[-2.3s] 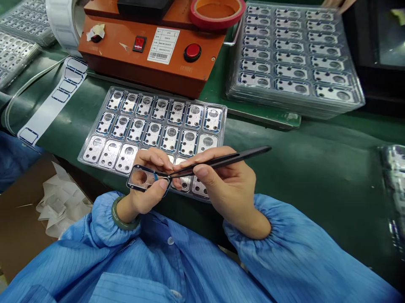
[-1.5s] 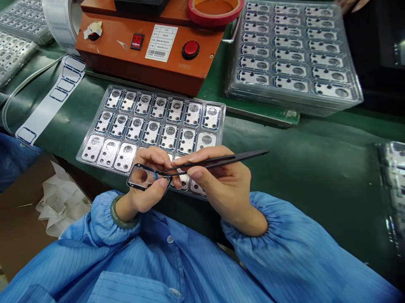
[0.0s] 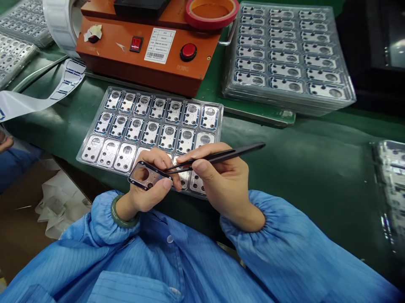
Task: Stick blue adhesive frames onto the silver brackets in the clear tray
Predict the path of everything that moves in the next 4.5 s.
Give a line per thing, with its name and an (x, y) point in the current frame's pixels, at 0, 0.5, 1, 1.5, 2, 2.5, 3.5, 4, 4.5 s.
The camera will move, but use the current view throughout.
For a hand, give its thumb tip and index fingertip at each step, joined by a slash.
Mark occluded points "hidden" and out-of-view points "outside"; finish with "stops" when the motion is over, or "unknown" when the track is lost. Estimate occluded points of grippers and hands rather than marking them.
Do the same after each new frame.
silver bracket with blue adhesive frame: (149, 178) (145, 182) (144, 182) (136, 182) (130, 177) (130, 182) stops
black tweezers: (216, 157) (224, 166) (227, 189) (227, 188) (210, 173) (202, 171) (202, 180) (203, 184) (199, 170)
left hand: (170, 182)/(165, 169) (167, 183)/(160, 173) (168, 182)/(159, 174) (147, 176)/(143, 173) (144, 172)/(137, 166) (144, 175)/(135, 169) (148, 174)/(136, 173) (149, 174)/(136, 175) (148, 173)/(138, 180)
right hand: (193, 162)/(191, 159) (194, 175)/(195, 170) (182, 193)/(190, 186) (180, 194)/(191, 170) (166, 182)/(176, 158) (165, 182)/(173, 160) (156, 184)/(165, 168) (160, 185)/(167, 169) (165, 176)/(172, 163)

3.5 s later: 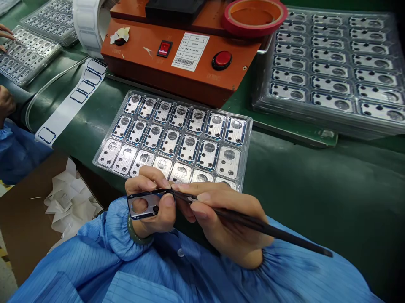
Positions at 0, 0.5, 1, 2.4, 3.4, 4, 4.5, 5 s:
black tweezers: (250, 222) (249, 224) (249, 210) (236, 202) (244, 190) (239, 189) (232, 182) (230, 179)
left hand: (170, 193)/(159, 192) (171, 193)/(159, 194) (172, 192)/(160, 199) (169, 188)/(157, 187) (176, 192)/(161, 190) (176, 191)/(162, 188) (178, 194)/(163, 192) (179, 199)/(162, 195)
right hand: (184, 210)/(202, 199) (186, 210)/(203, 199) (198, 205)/(212, 195) (193, 195)/(203, 188) (213, 192)/(217, 182) (212, 192)/(213, 184) (211, 185)/(211, 183) (211, 179)/(211, 177)

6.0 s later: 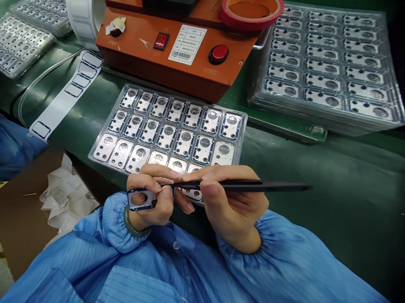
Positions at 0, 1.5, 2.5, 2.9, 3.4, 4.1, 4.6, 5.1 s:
silver bracket with blue adhesive frame: (150, 199) (153, 200) (164, 204) (160, 202) (172, 197) (178, 182) (178, 177) (184, 171)
black tweezers: (237, 186) (231, 177) (247, 171) (242, 202) (234, 232) (184, 241) (194, 224) (234, 205)
left hand: (172, 187)/(159, 187) (178, 195)/(161, 191) (193, 216)/(176, 195) (181, 212)/(166, 193) (187, 233)/(170, 181) (165, 159)/(193, 155) (166, 158)/(185, 151) (174, 171)/(176, 155)
right hand: (207, 182)/(202, 183) (212, 175)/(211, 174) (222, 171)/(207, 175) (204, 193)/(200, 192) (199, 200)/(194, 200) (199, 214)/(180, 206) (187, 199)/(183, 196) (202, 186)/(203, 189)

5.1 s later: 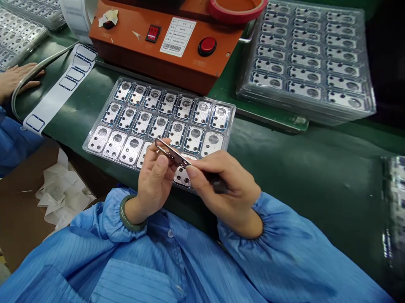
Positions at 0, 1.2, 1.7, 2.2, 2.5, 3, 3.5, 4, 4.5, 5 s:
silver bracket with blue adhesive frame: (173, 154) (168, 166) (170, 171) (170, 172) (170, 172) (172, 172) stops
black tweezers: (216, 182) (182, 195) (214, 161) (212, 157) (210, 155) (209, 153) stops
left hand: (163, 153)/(167, 141) (174, 165)/(172, 152) (179, 167)/(175, 158) (181, 169)/(176, 161) (180, 167)/(178, 161) (180, 171)/(176, 160) (181, 172)/(178, 162) (180, 172)/(176, 162) (179, 171)/(176, 161) (182, 169)/(178, 161)
right hand: (189, 168)/(189, 169) (190, 175)/(177, 175) (183, 161)/(183, 156) (181, 160)/(183, 159) (180, 159)/(184, 159) (181, 159)/(184, 160) (183, 161)/(185, 161) (181, 161)/(185, 160) (180, 160)/(182, 160) (184, 158)/(183, 158)

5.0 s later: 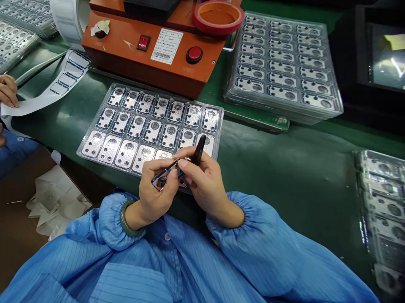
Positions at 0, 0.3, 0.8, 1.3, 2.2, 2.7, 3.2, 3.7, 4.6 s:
silver bracket with blue adhesive frame: (168, 174) (166, 175) (164, 169) (168, 171) (170, 172) (190, 164) (205, 147) (207, 145) (207, 142)
black tweezers: (198, 152) (199, 155) (192, 155) (197, 159) (204, 167) (241, 166) (216, 159) (232, 147) hidden
white backing strip with blue frames: (53, 92) (53, 92) (53, 92) (53, 92) (53, 92) (53, 92) (53, 92) (53, 92) (37, 90)
left hand: (176, 170)/(173, 162) (175, 169)/(171, 163) (170, 169)/(165, 160) (158, 165)/(163, 162) (175, 171)/(169, 167) (191, 184)/(176, 162) (181, 178)/(183, 174) (180, 180)/(183, 175) (54, 125)/(44, 116)
right hand: (178, 160)/(177, 159) (173, 159)/(176, 161) (175, 163)/(173, 159) (173, 158)/(175, 162) (181, 164)/(182, 168) (207, 160)/(206, 165) (212, 155)/(208, 149) (222, 142)/(223, 138) unknown

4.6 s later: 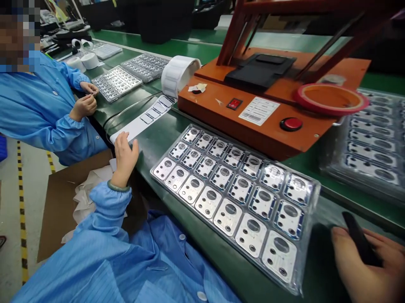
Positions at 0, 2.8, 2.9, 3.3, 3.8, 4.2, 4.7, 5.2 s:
black tweezers: hidden hidden hidden (325, 147) (179, 74) (190, 62) (182, 71) (191, 65)
white backing strip with blue frames: (143, 120) (120, 144) (121, 144) (144, 118) (148, 114) (140, 117) (142, 119) (139, 123)
left hand: (135, 142)/(131, 135) (76, 205)/(76, 193) (77, 205)/(77, 193) (137, 131)/(135, 118) (170, 103)/(171, 107) (162, 108)/(164, 112) (168, 107)/(168, 110) (156, 114)/(157, 115)

